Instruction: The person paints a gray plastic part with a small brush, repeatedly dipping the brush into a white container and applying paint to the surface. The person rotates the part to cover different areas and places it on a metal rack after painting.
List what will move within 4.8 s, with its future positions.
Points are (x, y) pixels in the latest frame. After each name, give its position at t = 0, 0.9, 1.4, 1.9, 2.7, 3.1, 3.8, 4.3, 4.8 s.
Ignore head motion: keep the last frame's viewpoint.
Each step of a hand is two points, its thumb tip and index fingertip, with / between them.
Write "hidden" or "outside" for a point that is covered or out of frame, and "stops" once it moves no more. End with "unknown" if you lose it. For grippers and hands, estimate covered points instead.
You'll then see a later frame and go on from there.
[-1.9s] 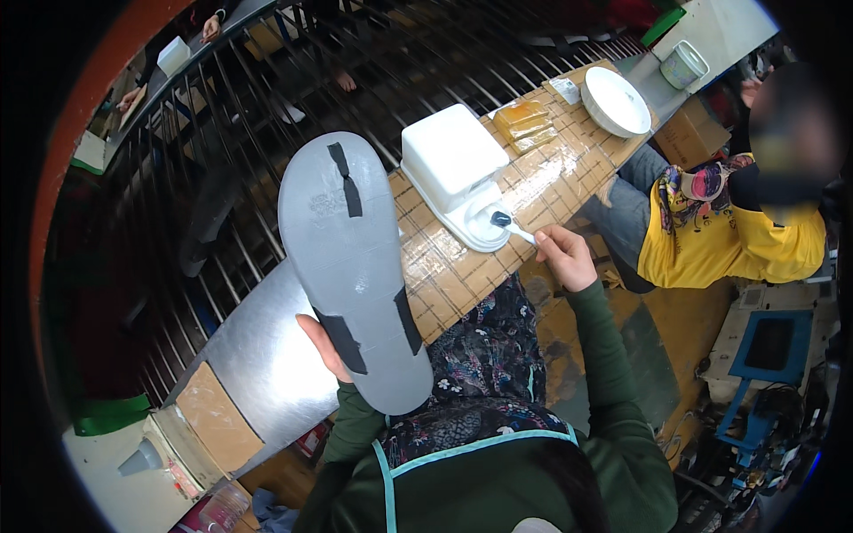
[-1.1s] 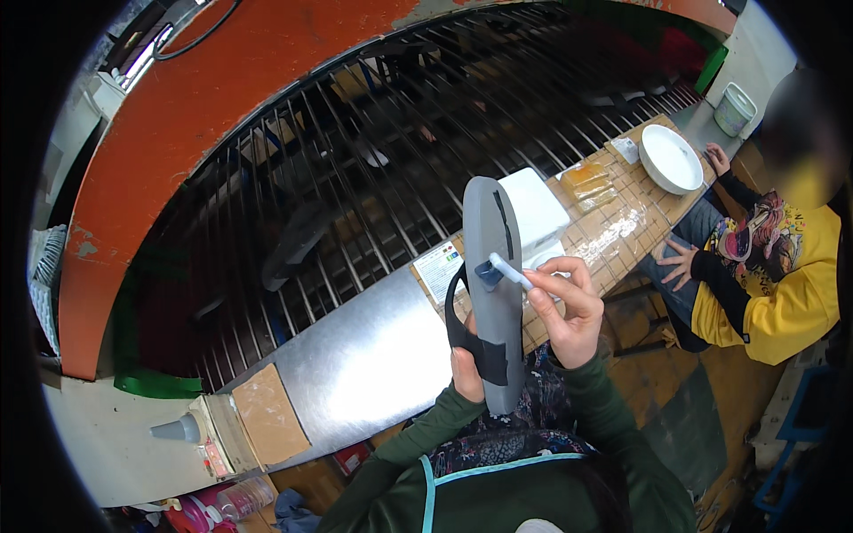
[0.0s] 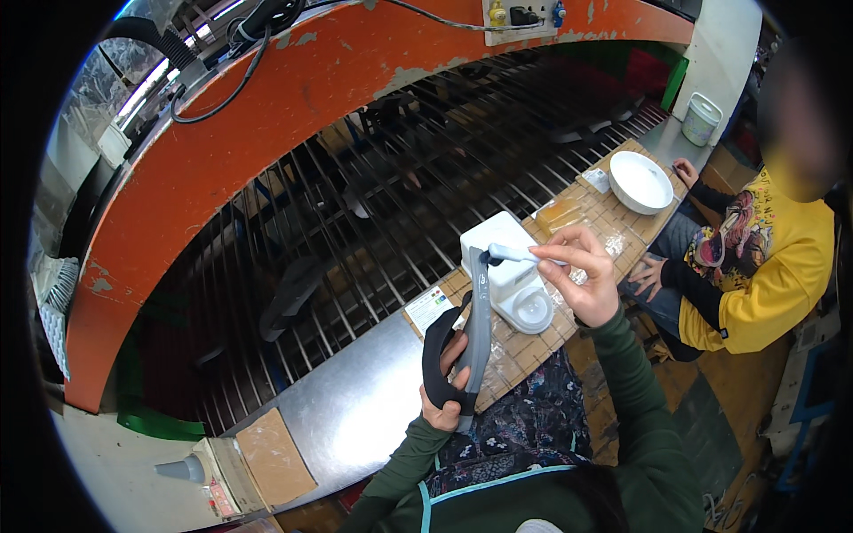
gray sandal with black strap: (469, 341) (472, 342) (471, 340) (468, 339) (462, 338) (458, 333) (454, 328) (467, 332) (461, 332)
small white brush: (525, 256) (524, 271) (523, 278) (520, 282) (512, 292) (506, 298) (502, 312) (517, 272) (501, 321)
left hand: (454, 403)/(472, 361) (455, 398)/(475, 358) (450, 393)/(468, 341) (444, 379)/(462, 334) (440, 350)/(460, 320) (434, 340)/(455, 316) (421, 335)/(444, 304) (405, 345)/(450, 307) (393, 346)/(445, 315)
right hand: (540, 267)/(533, 249) (541, 278)/(534, 262) (538, 282)/(531, 267) (535, 288)/(528, 271) (528, 297)/(520, 279) (526, 299)/(515, 287) (519, 315)/(509, 300) (526, 287)/(521, 270) (517, 324)/(509, 311)

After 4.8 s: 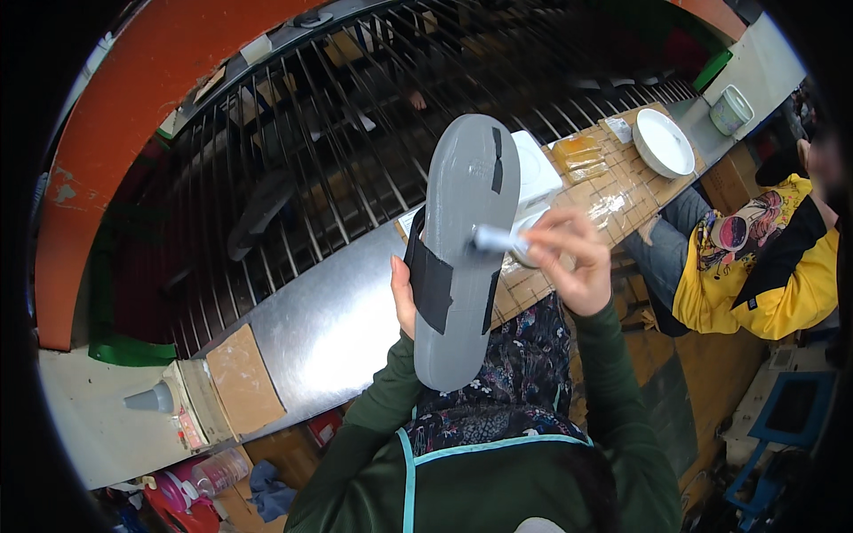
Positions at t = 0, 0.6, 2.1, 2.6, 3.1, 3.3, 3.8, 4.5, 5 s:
gray sandal with black strap: (464, 251) (433, 245) (442, 248) (441, 242) (436, 235) (435, 234) (462, 239) (402, 278) (417, 260)
small white brush: (512, 244) (492, 295) (496, 259) (497, 269) (495, 278) (492, 289) (491, 273) (572, 253) (568, 251)
left hand: (385, 257)/(447, 229) (381, 259)/(413, 208) (402, 256)/(427, 212) (401, 247)/(426, 203) (394, 238)/(419, 195) (386, 235)/(424, 193) (385, 236)/(452, 220) (379, 320)/(376, 264) (458, 294)/(361, 215)
right hand: (529, 251)/(523, 234) (502, 305)/(497, 286) (517, 269)/(511, 249) (515, 278)/(510, 257) (514, 285)/(508, 267) (512, 290)/(504, 273) (506, 282)/(505, 259) (584, 263)/(585, 257) (576, 258)/(576, 253)

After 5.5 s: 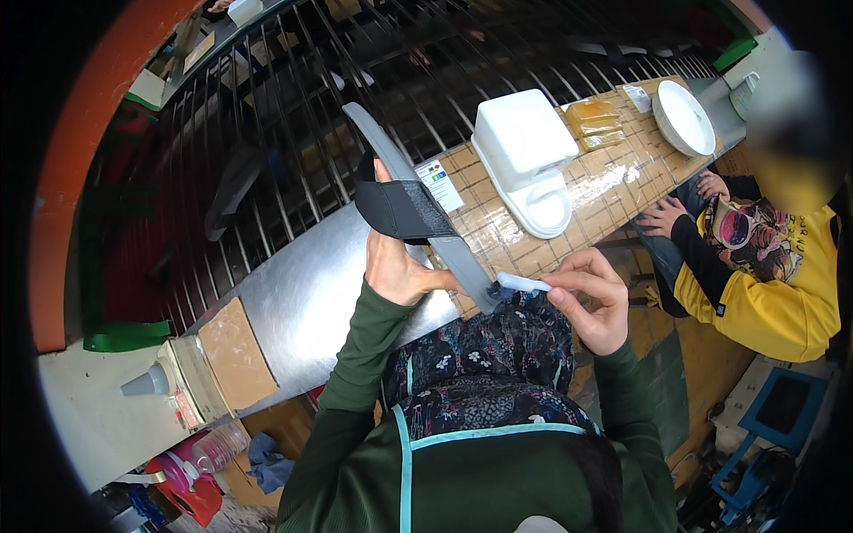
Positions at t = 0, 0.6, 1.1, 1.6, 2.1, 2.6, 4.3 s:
gray sandal with black strap: (418, 209) (428, 211) (432, 209) (434, 209) (433, 204) (425, 200) (426, 181)
small white brush: (534, 285) (516, 260) (517, 251) (517, 249) (518, 255) (517, 259) (509, 236)
left hand: (474, 291)/(373, 162) (477, 311)/(405, 173) (476, 314)/(414, 174) (477, 316)/(417, 173) (474, 313)/(412, 166) (465, 309)/(401, 154) (440, 203)/(393, 122)
right hand: (549, 292)/(546, 276) (540, 273)/(538, 255) (544, 265)/(541, 245) (542, 263)/(539, 238) (546, 263)/(539, 243) (543, 266)/(537, 247) (540, 246)/(530, 228)

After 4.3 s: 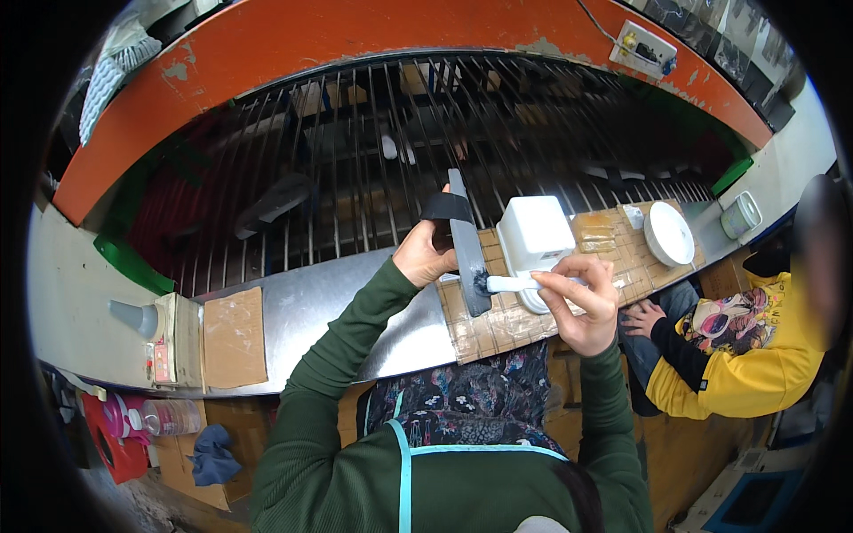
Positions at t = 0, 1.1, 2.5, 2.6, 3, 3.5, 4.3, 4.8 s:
gray sandal with black strap: (464, 240) (470, 250) (490, 315) (490, 315) (488, 315) (486, 315) (488, 310) (472, 320)
small white brush: (522, 282) (517, 248) (515, 258) (516, 260) (515, 264) (515, 273) stops
left hand: (472, 257)/(450, 190) (447, 222)/(488, 248) (456, 247)/(513, 283) (455, 246)/(514, 283) (452, 242)/(512, 277) (449, 242)/(509, 274) (482, 268)/(505, 283) (434, 263)/(470, 253)
right hand: (542, 295)/(539, 276) (538, 253)/(532, 232) (540, 258)/(529, 243) (541, 261)/(529, 245) (540, 264)/(528, 249) (539, 273)/(528, 258) (524, 274)/(517, 258) (532, 280)/(526, 263)

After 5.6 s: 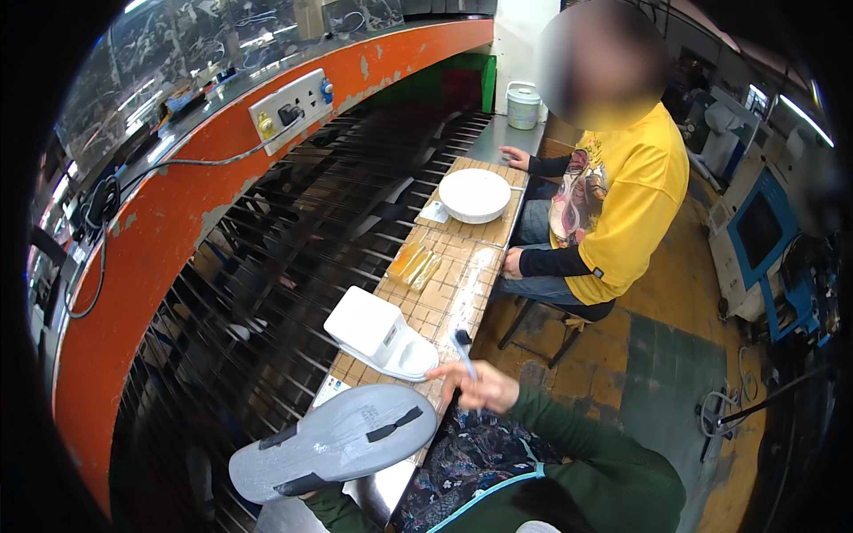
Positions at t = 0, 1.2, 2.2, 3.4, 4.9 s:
gray sandal with black strap: (336, 441) (324, 433) (327, 430) (362, 406) (381, 407)
small white brush: (465, 358) (473, 353) (443, 344) (394, 383) (399, 362)
left hand: (279, 432)/(296, 404) (349, 447)/(312, 436) (332, 459)/(304, 439) (388, 436)/(359, 420) (400, 443)/(379, 436)
right hand: (455, 388)/(425, 371) (477, 367)/(481, 355) (455, 341)/(455, 338) (413, 388)/(401, 375) (421, 356)/(407, 347)

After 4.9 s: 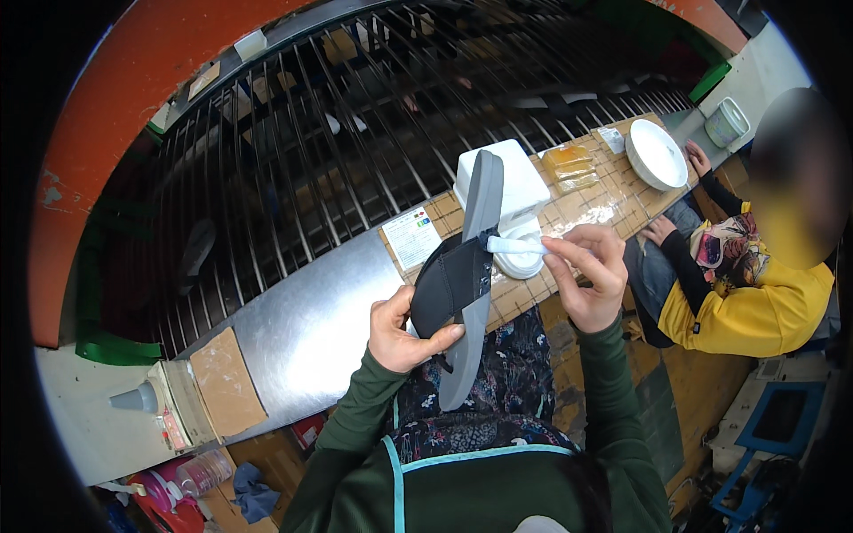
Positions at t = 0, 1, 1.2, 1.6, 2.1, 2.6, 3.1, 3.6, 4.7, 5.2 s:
gray sandal with black strap: (467, 277) (467, 280) (467, 281) (465, 279) (460, 273) (454, 267) (449, 265) (447, 259) stops
small white brush: (525, 247) (526, 248) (527, 245) (522, 255) (516, 266) (510, 273) (506, 278) (504, 283) (507, 272) (511, 267)
left hand: (459, 328)/(441, 306) (457, 330)/(443, 297) (458, 331)/(443, 298) (455, 329)/(440, 298) (452, 319)/(437, 285) (447, 312)/(432, 277) (444, 308)/(428, 267) stops
right hand: (548, 258)/(549, 240) (549, 259)/(551, 239) (552, 258)/(552, 239) (552, 264)/(547, 247) (541, 273)/(538, 254) (535, 277)/(531, 259) (531, 282)/(526, 265) (528, 286)/(525, 270) (537, 284)/(536, 264) (538, 278)/(538, 258)

